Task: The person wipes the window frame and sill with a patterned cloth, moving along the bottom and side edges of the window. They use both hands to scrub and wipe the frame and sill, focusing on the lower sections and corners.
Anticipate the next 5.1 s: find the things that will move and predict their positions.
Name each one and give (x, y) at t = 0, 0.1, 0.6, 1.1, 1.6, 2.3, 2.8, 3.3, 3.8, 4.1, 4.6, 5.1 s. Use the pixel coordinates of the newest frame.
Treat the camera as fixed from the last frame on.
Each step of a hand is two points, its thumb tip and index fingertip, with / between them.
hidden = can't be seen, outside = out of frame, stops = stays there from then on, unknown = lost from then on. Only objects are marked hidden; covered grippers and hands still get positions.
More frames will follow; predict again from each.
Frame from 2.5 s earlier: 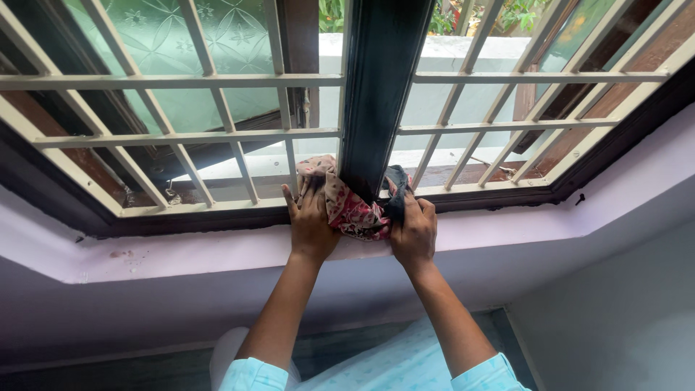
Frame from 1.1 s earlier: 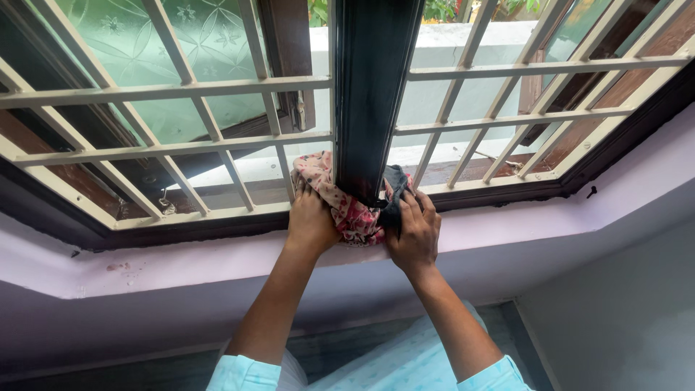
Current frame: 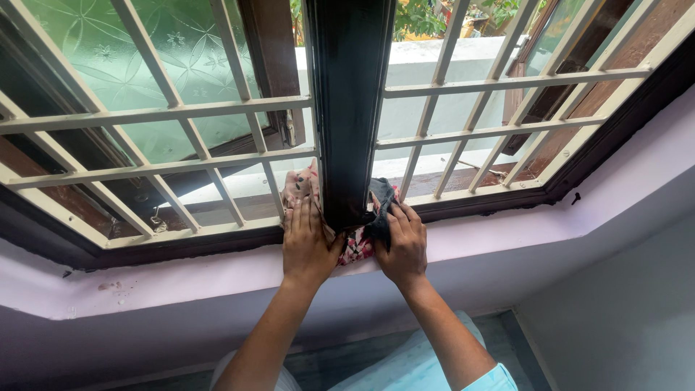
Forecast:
pink and black patterned cloth: (354, 241) (354, 241) (351, 241) (350, 243) (329, 249) (329, 245) (333, 237) (347, 211) (345, 226) (346, 231) (346, 229) (341, 238)
left hand: (349, 235)/(310, 193) (349, 232)/(311, 184) (335, 217)/(321, 190) (329, 218)/(315, 203) (289, 261)/(282, 253) (276, 207)/(277, 204) (270, 207)/(275, 185) (266, 175)/(265, 162) (289, 192)/(270, 184) (294, 205)/(275, 198) (283, 174)/(283, 169) (291, 214)/(272, 200)
right hand: (379, 233)/(386, 210) (379, 234)/(386, 211) (380, 234)/(389, 211) (380, 234)/(388, 211) (373, 234)/(385, 212) (370, 236)/(381, 214) (384, 234)/(386, 218) (428, 164)/(428, 158) (400, 189)/(407, 192) (397, 188)/(405, 190) (404, 170)/(416, 160) (393, 204)/(408, 189)

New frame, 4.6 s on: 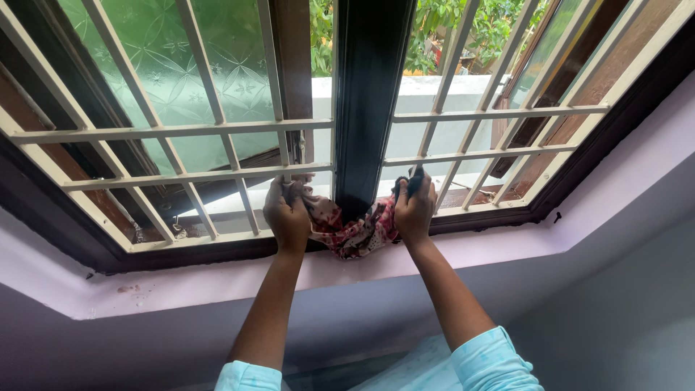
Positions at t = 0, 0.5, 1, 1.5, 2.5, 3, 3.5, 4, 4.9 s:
pink and black patterned cloth: (351, 234) (344, 245) (353, 217) (350, 229) (352, 220) (349, 236) (343, 237) (346, 209) (347, 244)
left hand: (297, 181)/(297, 177) (300, 220)/(282, 206) (284, 174)/(261, 168) (301, 198)/(284, 188) (298, 179)/(257, 160) (303, 208)/(278, 189) (294, 234)/(282, 217) (303, 181)/(298, 167) (313, 246)/(313, 233)
right hand: (404, 182)/(415, 174) (393, 215)/(407, 201) (422, 168)/(438, 163) (399, 187)/(416, 186) (408, 167)/(425, 166) (395, 205)/(407, 202) (394, 231)/(400, 215) (394, 183)/(406, 175) (397, 240)/(395, 229)

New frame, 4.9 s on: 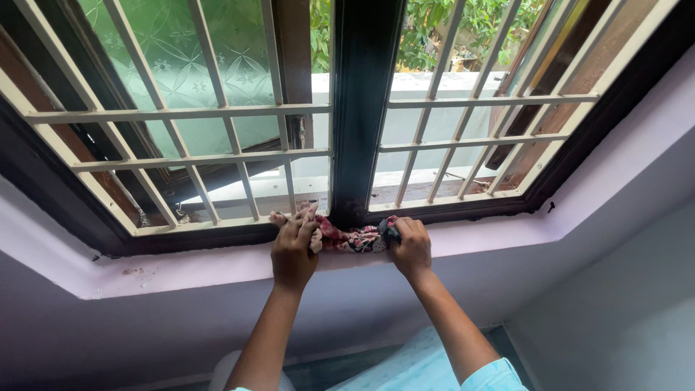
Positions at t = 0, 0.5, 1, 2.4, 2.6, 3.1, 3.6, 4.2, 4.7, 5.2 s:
pink and black patterned cloth: (345, 237) (348, 223) (383, 218) (481, 216) (478, 217) (430, 196) (439, 200) (479, 223) (441, 223) (410, 211)
left hand: (313, 238)/(313, 225) (310, 256)/(301, 238) (312, 251)/(307, 250) (378, 255)/(362, 220) stops
right hand: (395, 233)/(392, 222) (387, 167)/(385, 159) (448, 150)/(455, 138) (559, 153)/(551, 137) (539, 151)/(541, 135) (388, 173)/(388, 156) (467, 161)/(474, 144) (535, 156)/(543, 138) (450, 166)/(461, 146) (392, 164)/(403, 146)

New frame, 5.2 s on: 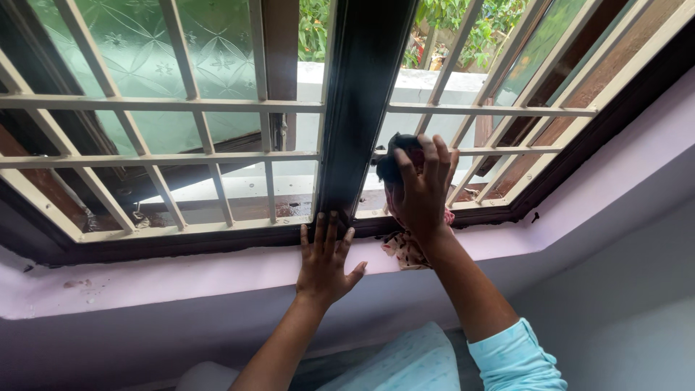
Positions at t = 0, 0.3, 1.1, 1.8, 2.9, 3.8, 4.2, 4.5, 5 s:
pink and black patterned cloth: (404, 223) (410, 216) (472, 226) (457, 221) (528, 220) (417, 243) (524, 244) (538, 249) (525, 248)
right hand: (386, 170)/(399, 152) (399, 165)/(409, 150) (540, 157)/(544, 146) (400, 201)/(397, 197) (489, 213)/(481, 196) (360, 241)/(360, 212) (478, 226)/(475, 211) (508, 218)/(510, 206) (491, 215)/(499, 200)

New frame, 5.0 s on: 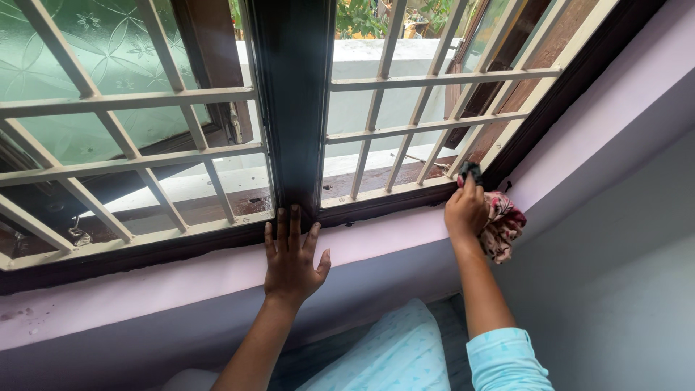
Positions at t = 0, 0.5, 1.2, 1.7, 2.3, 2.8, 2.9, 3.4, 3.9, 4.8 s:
pink and black patterned cloth: (498, 219) (389, 246) (513, 226) (479, 241) (383, 263) (363, 281) (346, 258) (343, 280) (406, 250) (552, 126)
left hand: (326, 252)/(315, 225) (322, 250)/(316, 216) (322, 252)/(316, 223) (321, 252)/(316, 223) (319, 251)/(314, 216) (321, 252)/(311, 219) (321, 253)/(313, 219) (324, 250)/(317, 217) (318, 252)/(315, 216) (446, 226)/(441, 194)
right hand: (463, 189)/(470, 174) (327, 239)/(329, 212) (475, 199)/(473, 191) (432, 209)/(433, 205) (340, 231)/(340, 199) (340, 198)/(342, 181) (350, 164)/(353, 147) (333, 208)/(325, 193) (461, 182)/(462, 170) (623, 18)/outside

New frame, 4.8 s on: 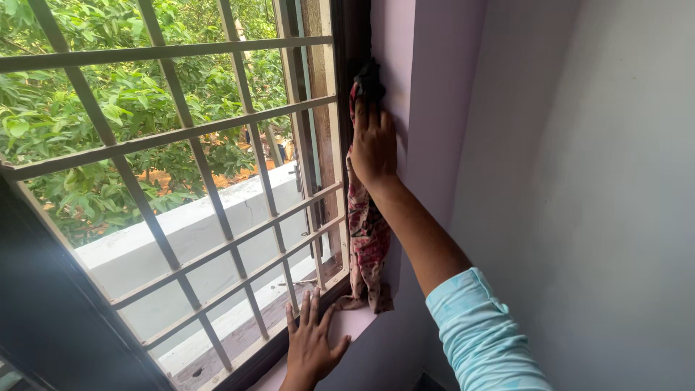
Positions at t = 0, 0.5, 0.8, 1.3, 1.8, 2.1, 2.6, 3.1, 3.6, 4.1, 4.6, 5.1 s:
pink and black patterned cloth: (368, 217) (359, 268) (385, 286) (350, 179) (339, 197) (342, 217) (352, 275) (358, 241) (347, 182) (356, 250) (361, 296) (354, 226)
left hand: (347, 340)/(330, 307) (346, 336)/(328, 308) (344, 333)/(327, 311) (341, 335)/(325, 321) (340, 336)/(325, 322) (338, 335)/(324, 319) (338, 335)/(327, 318) (341, 341)/(328, 324) stops
right hand: (361, 132)/(364, 97) (357, 217)/(364, 189) (360, 272)/(366, 250) (343, 90)/(343, 63) (345, 106)/(341, 76) (358, 153)/(354, 123) (357, 231)/(353, 206) (370, 181)/(354, 166) (359, 112)/(350, 81) (366, 191)/(366, 178) (368, 269)/(369, 274) (365, 161)/(358, 149)

